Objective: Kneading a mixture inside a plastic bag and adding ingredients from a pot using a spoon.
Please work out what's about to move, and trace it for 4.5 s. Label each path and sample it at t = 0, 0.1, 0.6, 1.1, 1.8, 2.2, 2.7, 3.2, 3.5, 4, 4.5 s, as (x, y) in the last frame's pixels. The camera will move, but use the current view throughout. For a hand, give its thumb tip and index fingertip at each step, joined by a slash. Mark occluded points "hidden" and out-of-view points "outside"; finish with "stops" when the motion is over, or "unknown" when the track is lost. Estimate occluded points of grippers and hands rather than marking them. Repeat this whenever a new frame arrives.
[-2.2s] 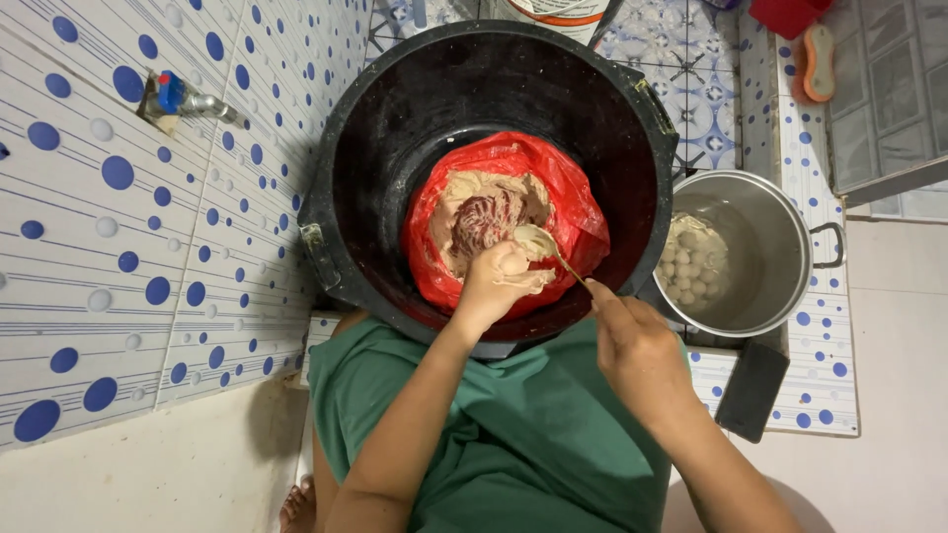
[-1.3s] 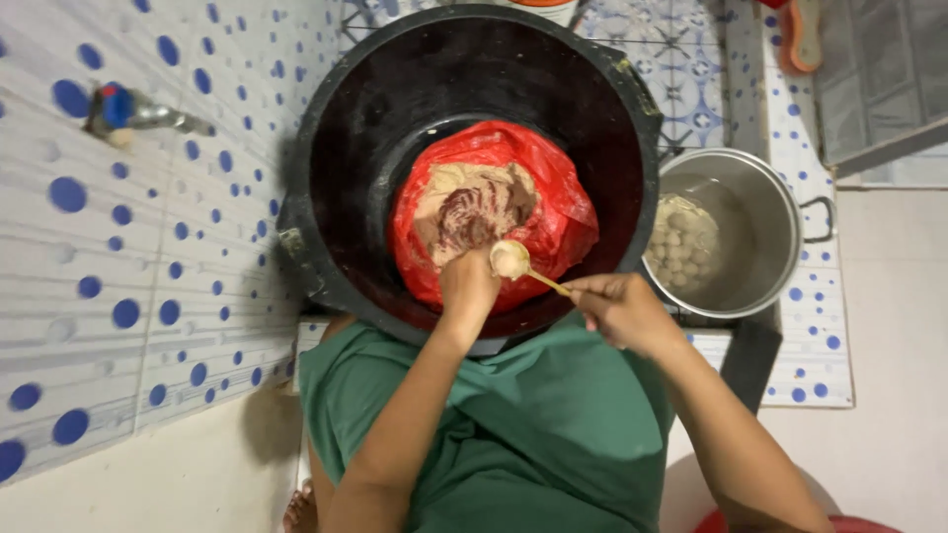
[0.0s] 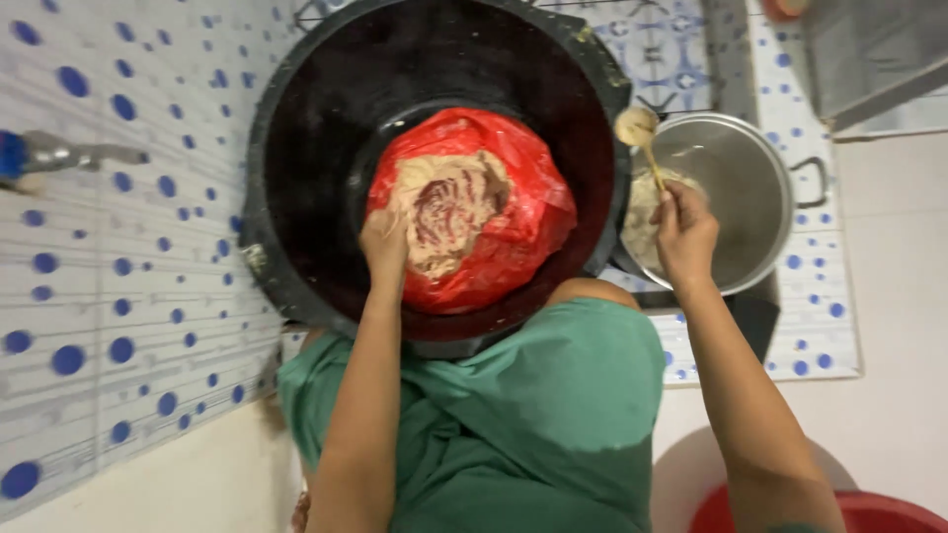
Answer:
gold metal spoon: (649, 154) (600, 156) (547, 166) stops
left hand: (404, 218)/(398, 217) (404, 208)/(398, 207) (422, 232)/(418, 222) (411, 236)/(411, 221) (427, 208)/(431, 194) (366, 212)/(374, 216) (388, 208)/(397, 207) (374, 195)/(399, 201) (428, 222)/(414, 209) (402, 215)/(399, 220) (431, 228)/(414, 218)
right hand: (668, 196)/(663, 185) (626, 194)/(616, 178) (572, 191)/(562, 179) stops

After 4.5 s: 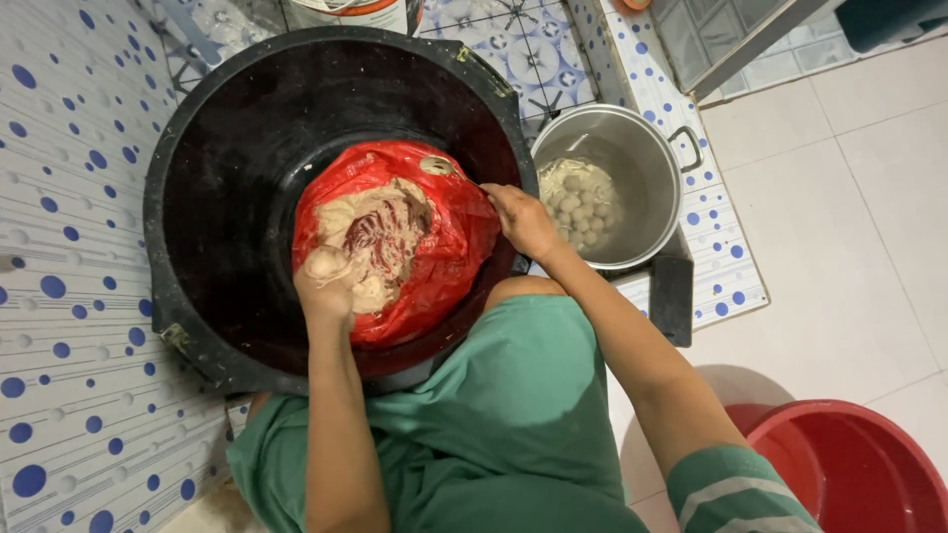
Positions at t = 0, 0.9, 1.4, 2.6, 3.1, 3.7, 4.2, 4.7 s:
gold metal spoon: (461, 176) (459, 178) (441, 184) (368, 243) (404, 247) (603, 211) (580, 160) (448, 190)
beige paste ball: (323, 264) (338, 262) (336, 261) (334, 251) (368, 241) (583, 200) hidden hidden
left hand: (363, 258)/(343, 252) (377, 251)/(338, 234) (378, 247)/(362, 234) (374, 241)/(363, 244) (377, 244)/(378, 246) (384, 265)/(379, 257) (377, 247)/(360, 248) (399, 289)/(384, 272)
right hand: (491, 197)/(479, 186) (490, 198)/(477, 188) (476, 202)/(465, 196) (409, 261)/(392, 251) (441, 257)/(433, 257) (622, 223)/(618, 221) (602, 189)/(595, 180) (481, 210)/(468, 201)

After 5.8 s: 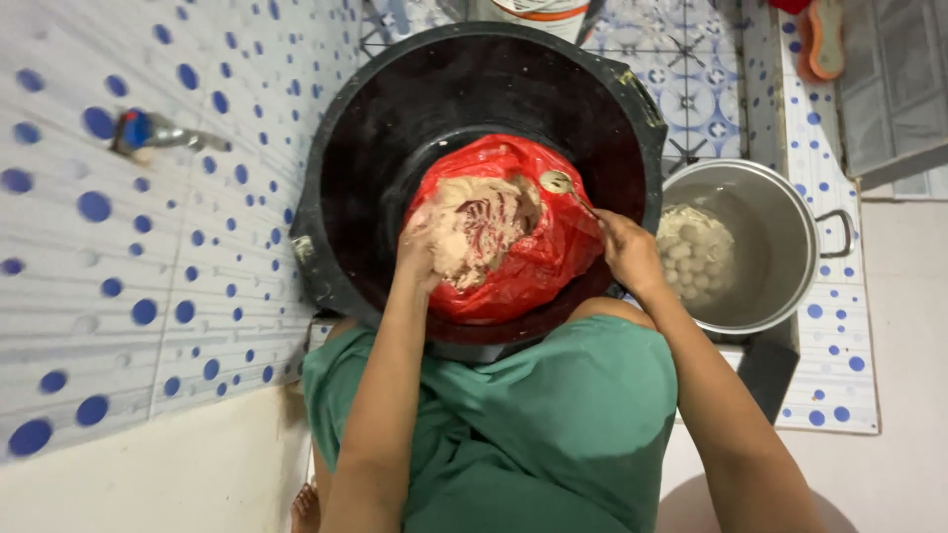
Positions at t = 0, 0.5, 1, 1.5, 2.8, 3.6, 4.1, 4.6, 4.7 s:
gold metal spoon: (578, 200) (583, 201) (584, 198) (583, 199) (527, 196) (525, 200) (518, 203) (510, 216) (506, 221)
beige paste ball: hidden hidden (462, 244) (461, 233) (460, 226) (469, 218) (473, 210) (479, 214) (484, 215)
left hand: (447, 214)/(441, 196) (481, 247)/(466, 230) (487, 242)/(476, 237) (488, 239)/(482, 227) (498, 222)/(484, 235) (500, 208)/(488, 227) (517, 216)/(503, 202) (510, 224)/(506, 216) (510, 229)/(506, 218)
right hand: (600, 221)/(591, 210) (607, 225)/(599, 213) (609, 223)/(600, 211) (611, 226)/(601, 212) (564, 228)/(551, 219) (559, 231)/(547, 223) (549, 236)/(542, 221) (544, 247)/(532, 233) (542, 254)/(530, 239)

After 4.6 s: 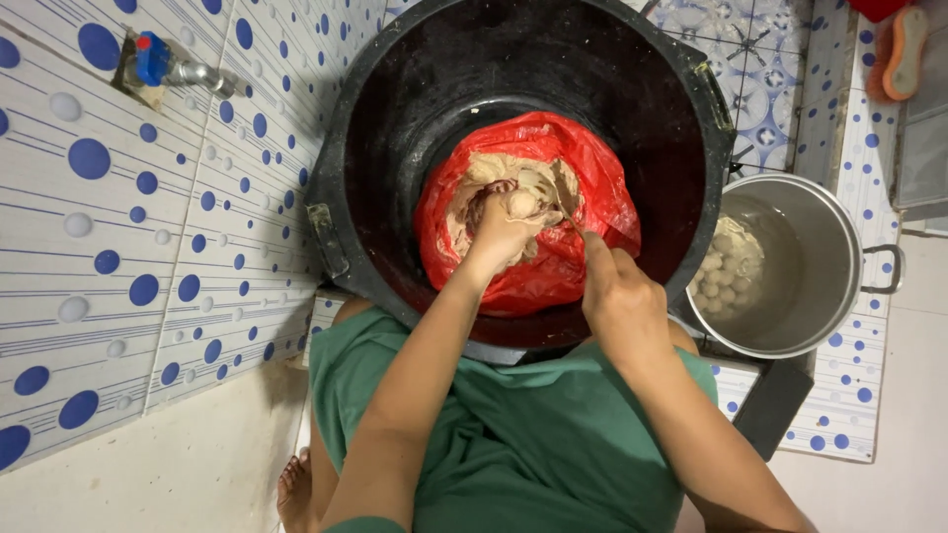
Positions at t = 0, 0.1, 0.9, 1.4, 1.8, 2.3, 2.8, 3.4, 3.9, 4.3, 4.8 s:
gold metal spoon: (566, 215) (558, 218) (761, 267) (755, 272) (722, 221) (641, 190) stops
beige paste ball: (521, 203) (522, 203) (746, 244) hidden hidden hidden hidden hidden hidden hidden hidden
left hand: (554, 219)/(551, 209) (549, 222)/(546, 210) (532, 226)/(522, 218) (494, 254)/(483, 234) (510, 248)/(493, 229) (547, 185)/(541, 197) (525, 193)/(505, 191) (528, 203)/(526, 200) (554, 231)/(530, 206) (550, 234)/(534, 214) (523, 216)/(515, 199)
right hand: (600, 256)/(588, 237) (593, 261)/(582, 242) (780, 295)/(777, 292) (772, 296)/(767, 293) (736, 265)/(729, 253) (661, 223)/(653, 209) stops

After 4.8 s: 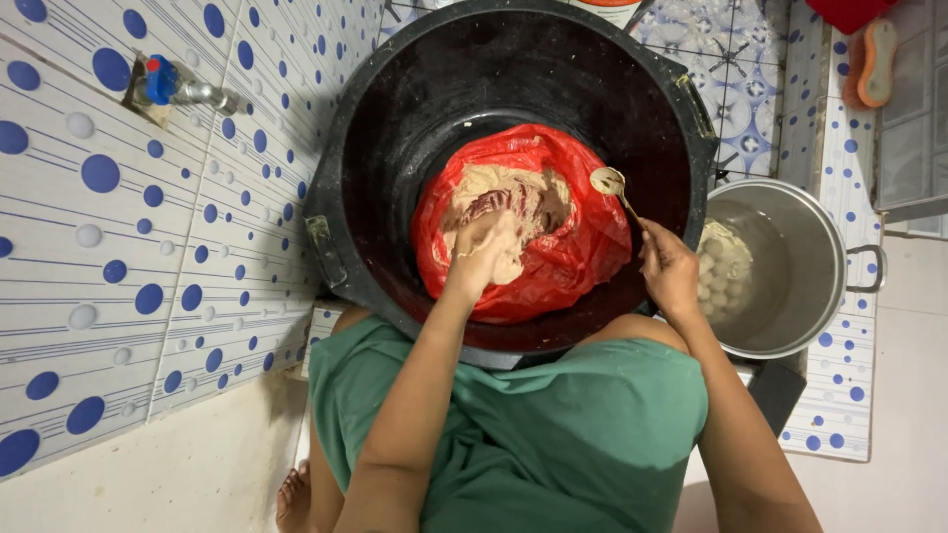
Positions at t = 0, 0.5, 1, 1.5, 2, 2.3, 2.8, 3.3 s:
gold metal spoon: (625, 201) (626, 202) (625, 201) (625, 203) (559, 225) (542, 232) (549, 259) (747, 259)
beige paste ball: (497, 234) (496, 237) (498, 234) (500, 234) (502, 234) (497, 232) (516, 241) (728, 229)
left hand: (511, 226)/(503, 210) (528, 242)/(514, 238) (534, 244)/(518, 224) (516, 232)/(509, 213) (539, 249)/(521, 230) (536, 231)/(520, 238) (513, 241)/(514, 241) (521, 236)/(505, 237)
right hand: (648, 233)/(639, 221) (648, 233)/(640, 221) (648, 232)/(640, 220) (648, 232)/(640, 221) (593, 259)/(575, 237) (594, 274)/(576, 257) (588, 282)/(577, 276) (764, 285)/(758, 276)

